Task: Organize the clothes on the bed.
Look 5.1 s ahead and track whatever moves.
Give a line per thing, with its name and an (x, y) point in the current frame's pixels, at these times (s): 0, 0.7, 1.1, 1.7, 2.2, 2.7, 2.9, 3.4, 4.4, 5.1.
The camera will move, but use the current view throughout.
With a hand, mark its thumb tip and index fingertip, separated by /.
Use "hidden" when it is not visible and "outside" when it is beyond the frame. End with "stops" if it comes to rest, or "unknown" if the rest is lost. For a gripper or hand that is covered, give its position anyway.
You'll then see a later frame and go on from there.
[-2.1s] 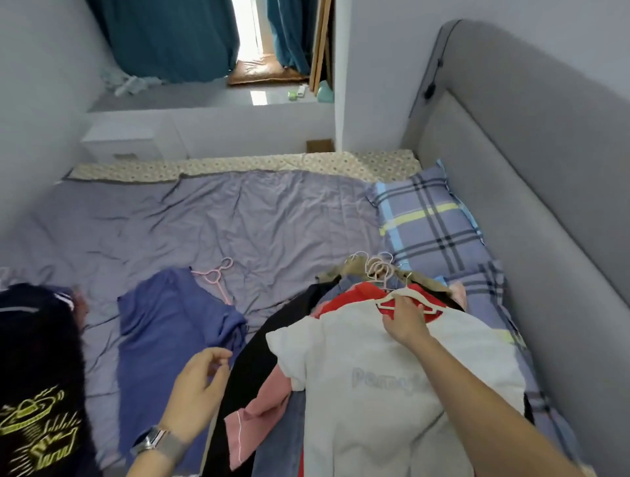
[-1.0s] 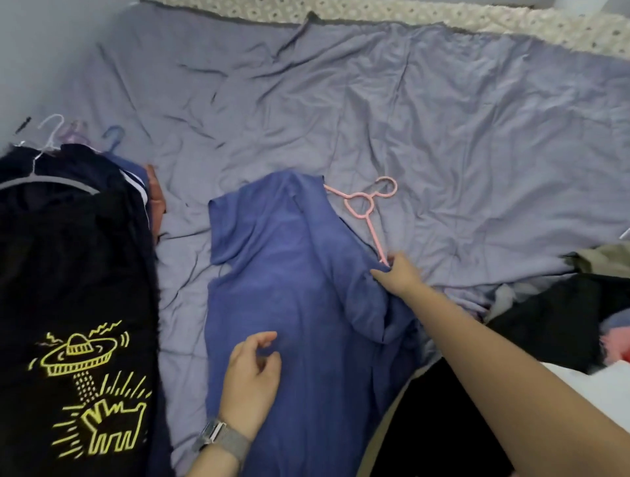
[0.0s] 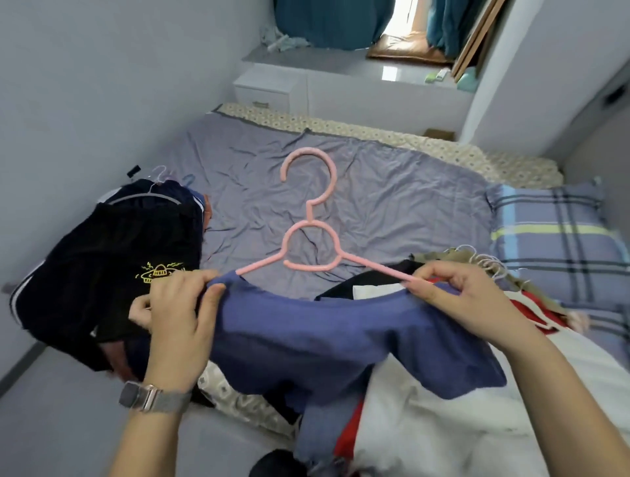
blue T-shirt on pink hanger: (325, 344) outside outside outside (553, 427) (484, 402) (459, 385) stops
left hand: (216, 283)/(226, 277) (6, 438)/(61, 406) (158, 459)/(187, 443) (440, 385)/(451, 404) (473, 341)/(475, 324) (427, 331)/(438, 322) (377, 339)/(384, 329) (79, 404)/(85, 395) outside/(5, 235) (96, 209)/(99, 198)
right hand: (405, 285)/(407, 295) outside outside outside outside (568, 342)/(571, 328) (471, 338)/(464, 324) (233, 354)/(224, 354) (105, 225)/(124, 218) (124, 203)/(142, 197)

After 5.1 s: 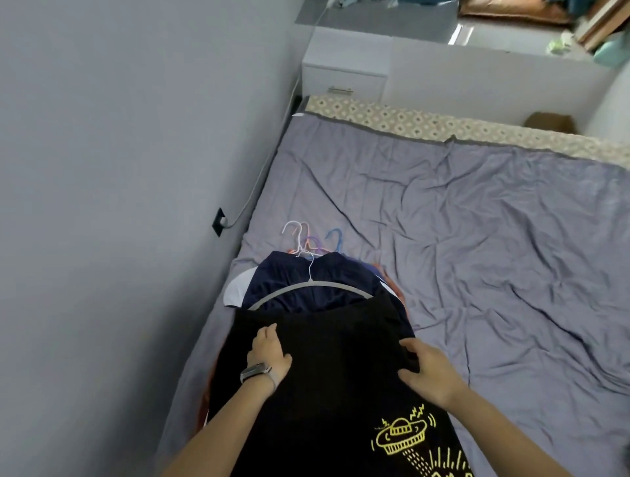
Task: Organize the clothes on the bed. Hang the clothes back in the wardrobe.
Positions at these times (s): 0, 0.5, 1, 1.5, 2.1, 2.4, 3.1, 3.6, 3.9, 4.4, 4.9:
black shorts with yellow print on gray hanger: (330, 393) (329, 374) (336, 391) (375, 476) outside outside hidden hidden hidden hidden hidden
left hand: (288, 353)/(273, 323) (283, 311)/(270, 304) (287, 346)/(270, 364) (362, 457)/outside outside unknown
right hand: (399, 373)/(400, 340) (398, 364)/(399, 335) (423, 381)/(426, 343) outside unknown

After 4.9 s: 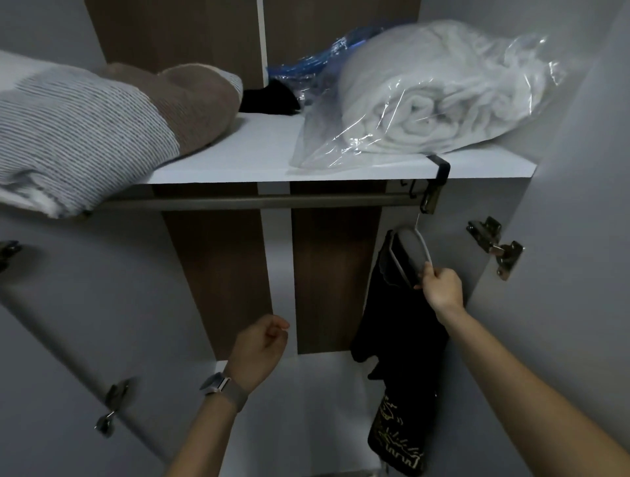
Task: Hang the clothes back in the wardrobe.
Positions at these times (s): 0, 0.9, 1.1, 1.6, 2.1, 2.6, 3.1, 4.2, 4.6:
black shorts with yellow print on gray hanger: (404, 344) (388, 318) stops
left hand: (283, 332)/(292, 329) (415, 443)/(429, 450) outside unknown
right hand: (427, 261)/(416, 278) outside outside unknown

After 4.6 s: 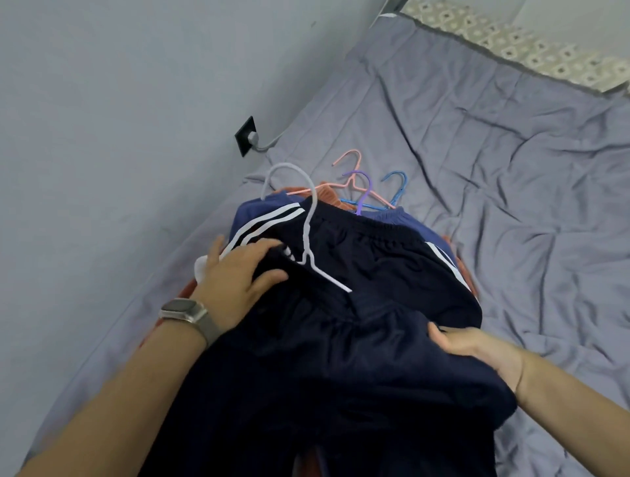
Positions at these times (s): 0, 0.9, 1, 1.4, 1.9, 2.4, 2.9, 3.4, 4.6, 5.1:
navy pants on white hanger: (320, 374) (318, 417) (314, 428) outside outside hidden hidden hidden hidden hidden
dark white-striped track pants on purple hanger: (379, 270) (313, 302) (307, 335) hidden hidden hidden hidden hidden hidden hidden
left hand: (292, 274)/(285, 247) (267, 333)/(262, 313) (264, 361)/(258, 340) unknown
right hand: (396, 382)/(403, 366) (352, 367)/(335, 345) (334, 414)/(331, 389) unknown

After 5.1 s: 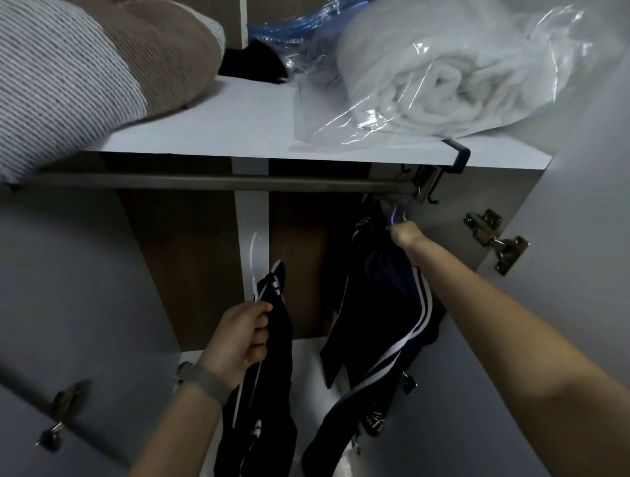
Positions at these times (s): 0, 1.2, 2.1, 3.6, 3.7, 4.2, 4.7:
navy pants on white hanger: (261, 393) (303, 365) (360, 326) hidden hidden hidden hidden
dark white-striped track pants on purple hanger: (384, 320) (395, 301) (395, 301) hidden hidden hidden hidden
left hand: (264, 304)/(271, 307) (313, 260)/(315, 253) (271, 299)/(285, 295) unknown
right hand: (389, 228)/(387, 230) (307, 328)/(309, 333) (363, 276)/(371, 274) unknown

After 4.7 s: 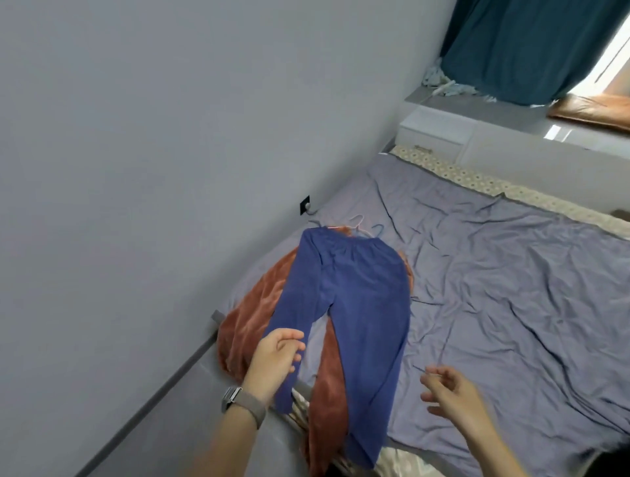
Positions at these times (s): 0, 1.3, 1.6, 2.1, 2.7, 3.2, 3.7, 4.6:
blue pants on pink hanger: (349, 310) (350, 296) (340, 279) (348, 286) (339, 293) (304, 314) outside hidden
rust velvet pants on blue hanger: (320, 364) (320, 364) (320, 364) (320, 364) (335, 269) (317, 310) (213, 392) outside
left hand: (294, 341)/(304, 336) (310, 266)/(315, 262) (312, 239)/(309, 228) (325, 243)/(321, 252) (313, 250)/(306, 259) (275, 266)/(272, 275) outside unknown
right hand: (424, 379)/(424, 375) (380, 247)/(387, 248) (369, 254)/(373, 260) (380, 251)/(380, 265) (364, 243)/(363, 252) (329, 294)/(325, 289) outside/(146, 472) unknown

